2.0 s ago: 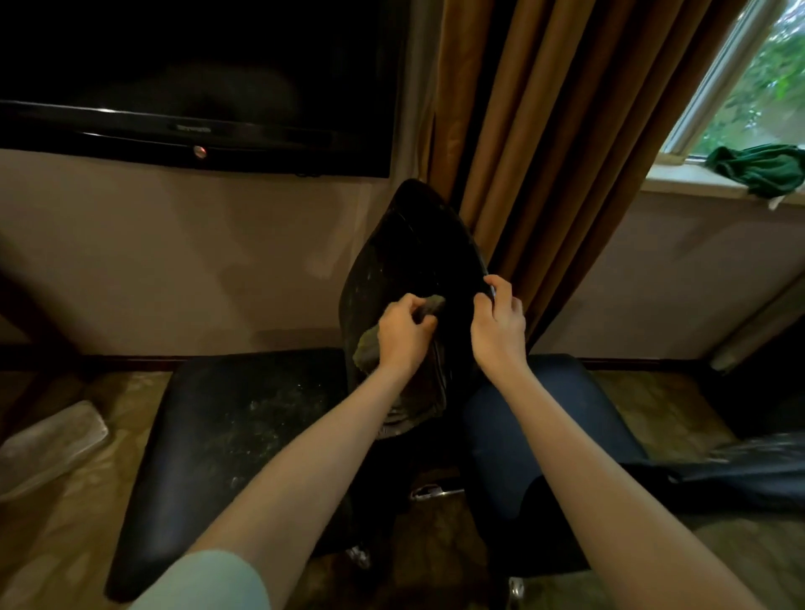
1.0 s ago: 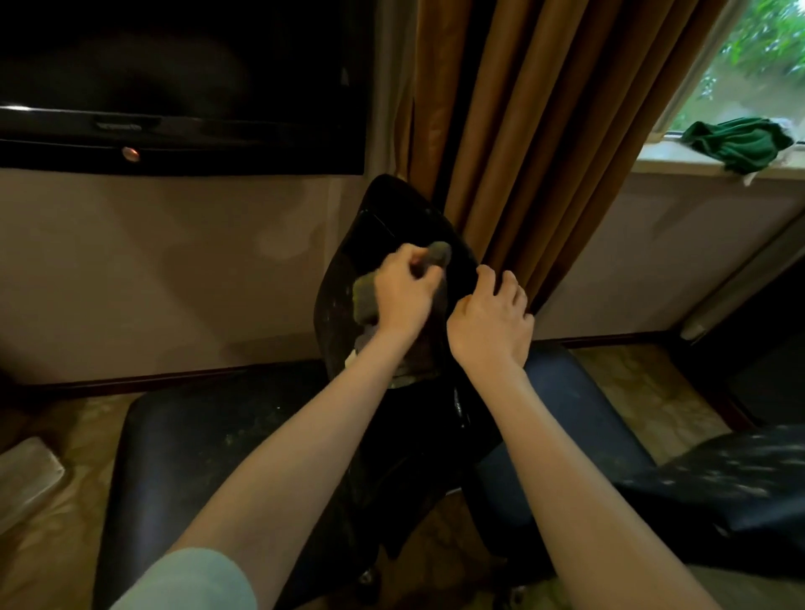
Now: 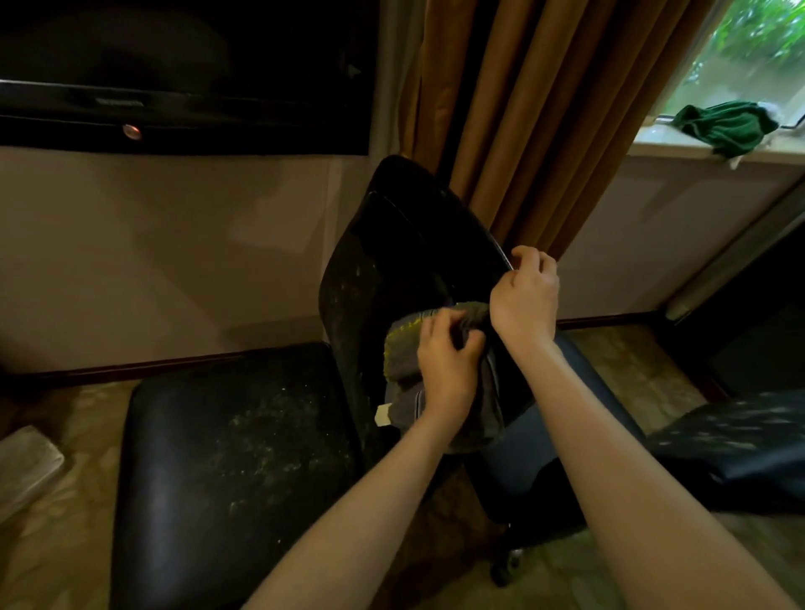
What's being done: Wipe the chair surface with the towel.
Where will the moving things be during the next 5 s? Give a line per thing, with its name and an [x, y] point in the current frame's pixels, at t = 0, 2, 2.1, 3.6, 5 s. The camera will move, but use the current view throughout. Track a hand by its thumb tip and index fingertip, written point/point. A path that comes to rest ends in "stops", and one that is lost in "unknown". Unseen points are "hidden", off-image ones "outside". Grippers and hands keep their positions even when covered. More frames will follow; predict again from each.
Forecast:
grey striped towel: [438, 372] hidden [349, 303] [342, 323] [330, 290]

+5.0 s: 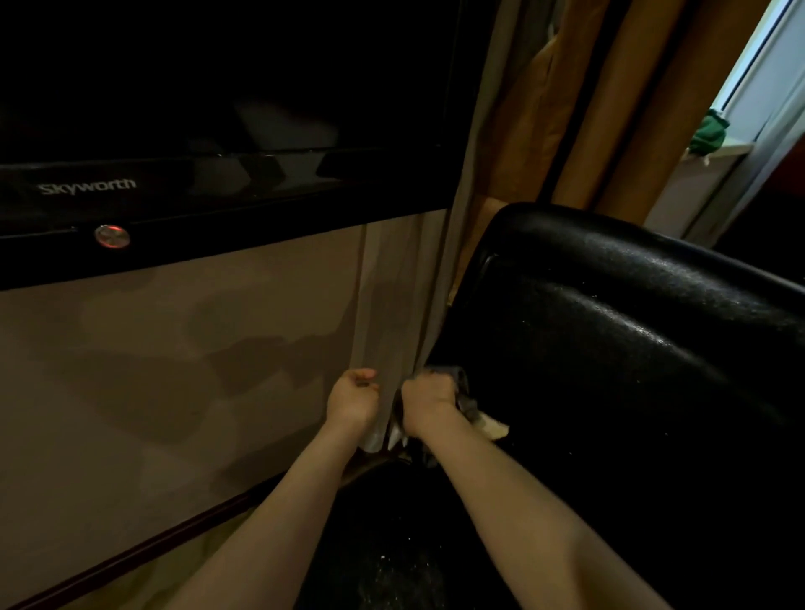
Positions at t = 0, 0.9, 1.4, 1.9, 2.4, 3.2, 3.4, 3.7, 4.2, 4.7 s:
grey striped towel: [445, 400] [454, 460] [468, 468] [476, 426] [577, 307] [557, 273] [566, 283] [598, 316] [715, 381] outside
left hand: [368, 385]/[375, 376] [386, 390]/[393, 381] [392, 398]/[396, 393] [393, 405]/[391, 388] [518, 352]/[526, 292] [518, 294]/[508, 262] [525, 303]/[519, 269] [563, 317]/[555, 279] [680, 402]/[664, 337] outside
right hand: [414, 405]/[415, 382] [440, 459]/[433, 429] [447, 482]/[439, 445] [450, 446]/[447, 416] [571, 338]/[574, 283] [546, 289]/[547, 256] [559, 296]/[562, 270] [597, 310]/[593, 286] [711, 376]/[697, 333] outside

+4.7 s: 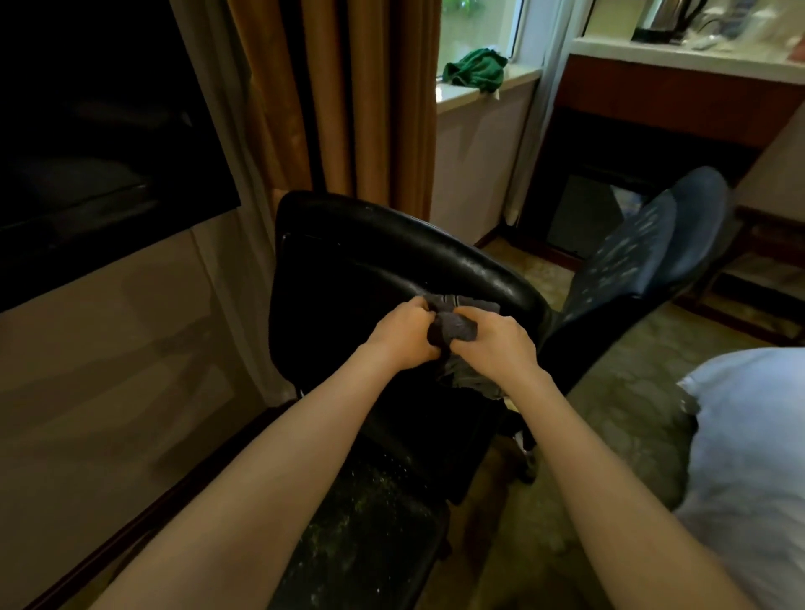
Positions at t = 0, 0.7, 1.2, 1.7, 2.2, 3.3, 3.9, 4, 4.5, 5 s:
grey striped towel: [462, 335] [446, 378] [428, 320] [440, 324] [491, 367] [406, 315] [419, 312] [425, 318] [454, 354] [438, 327]
left hand: [440, 344]/[436, 322] [426, 378]/[426, 351] [412, 320]/[419, 293] [434, 315]/[437, 279] [484, 359]/[489, 320] [380, 319]/[392, 289] [383, 291]/[383, 258] [392, 290]/[402, 264] [418, 304]/[425, 272] [421, 283]/[432, 280]
right hand: [450, 335]/[451, 302] [446, 385]/[445, 345] [420, 329]/[432, 292] [430, 320]/[441, 295] [482, 368]/[493, 339] [392, 328]/[393, 291] [415, 313]/[423, 280] [425, 319]/[434, 285] [461, 354]/[471, 319] [442, 353]/[448, 316]

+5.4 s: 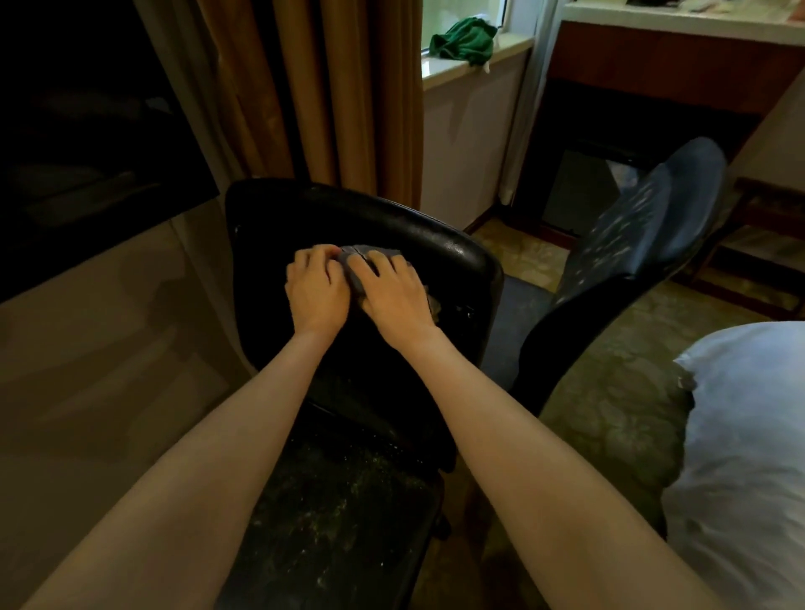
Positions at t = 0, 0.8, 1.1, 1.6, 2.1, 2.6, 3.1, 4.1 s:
grey striped towel: [370, 272] [448, 320] [468, 353] [438, 294] [438, 382] [434, 362] [402, 392] [363, 271]
left hand: [329, 259]/[334, 249] [438, 276]/[440, 296] [466, 322]/[466, 336] [410, 308]/[415, 267] [427, 393]/[422, 366] [417, 385]/[418, 348] [390, 405]/[394, 368] [349, 309]/[329, 270]
right hand: [367, 299]/[355, 257] [436, 311]/[443, 281] [461, 359]/[468, 321] [441, 335]/[435, 292] [427, 395]/[419, 363] [428, 400]/[424, 365] [403, 419]/[400, 386] [362, 308]/[342, 285]

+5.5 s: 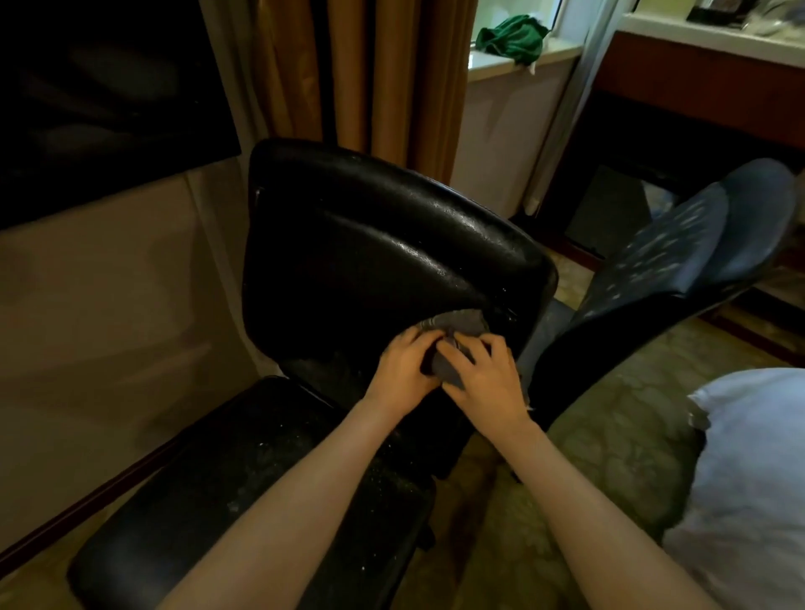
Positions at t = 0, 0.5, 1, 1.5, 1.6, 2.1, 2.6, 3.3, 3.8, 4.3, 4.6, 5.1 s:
grey striped towel: [455, 345] [409, 379] [409, 379] [409, 258] [422, 248] [488, 349] [476, 324] [407, 260] [414, 274] [390, 343] [345, 238] [306, 315]
left hand: [446, 369]/[444, 330] [405, 387]/[403, 358] [401, 402]/[397, 386] [394, 283]/[387, 241] [396, 268]/[397, 226] [425, 252]/[471, 214] [419, 250]/[471, 217] [399, 234]/[437, 197] [384, 240]/[420, 201] [325, 248]/[350, 212] [284, 297]/[281, 254] [263, 349]/[256, 310]
right hand: [447, 387]/[445, 345] [412, 396]/[399, 357] [409, 400]/[397, 369] [404, 286]/[394, 243] [414, 271]/[404, 227] [506, 345]/[512, 308] [490, 339]/[489, 314] [430, 292]/[423, 262] [426, 301]/[426, 278] [387, 346]/[383, 327] [358, 273]/[353, 244] [326, 363]/[315, 330]

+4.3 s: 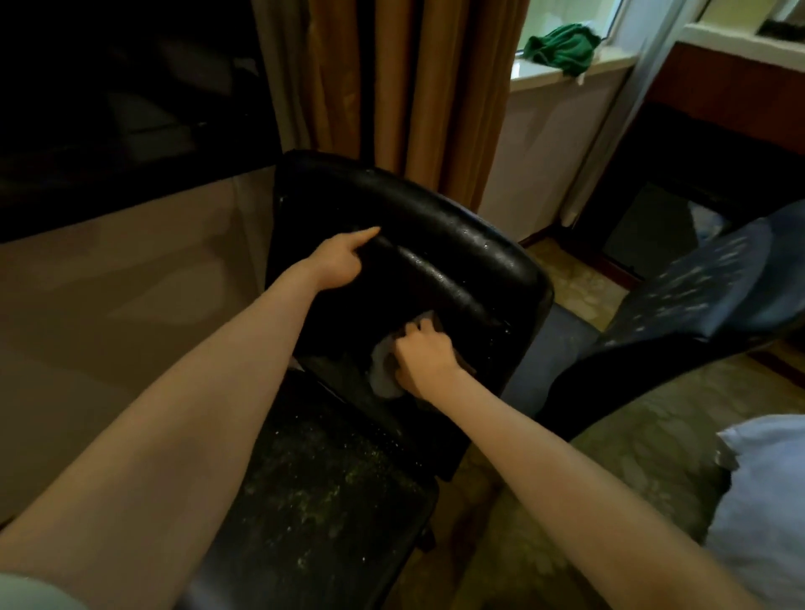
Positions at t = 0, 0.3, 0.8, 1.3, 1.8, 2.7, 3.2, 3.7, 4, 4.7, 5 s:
grey striped towel: [402, 357] [369, 254] [328, 321] [379, 294] [397, 429] [404, 424] [404, 439] [393, 439] [453, 365] [431, 414] [432, 429]
left hand: [349, 263]/[376, 230] [309, 304]/[309, 263] [286, 348]/[283, 311] [340, 341]/[349, 275] [369, 432]/[382, 409] [420, 414]/[421, 430] [370, 432]/[375, 421] [384, 415]/[398, 418] [406, 397]/[412, 388] [377, 396]/[377, 369] [363, 410]/[362, 383]
right hand: [400, 360]/[398, 340] [379, 288]/[376, 259] [342, 368]/[335, 336] [375, 317]/[372, 282] [399, 431]/[388, 400] [426, 438]/[417, 415] [426, 420]/[422, 404] [360, 461]/[402, 394] [476, 388]/[488, 363] [458, 429]/[434, 399] [435, 446]/[420, 423]

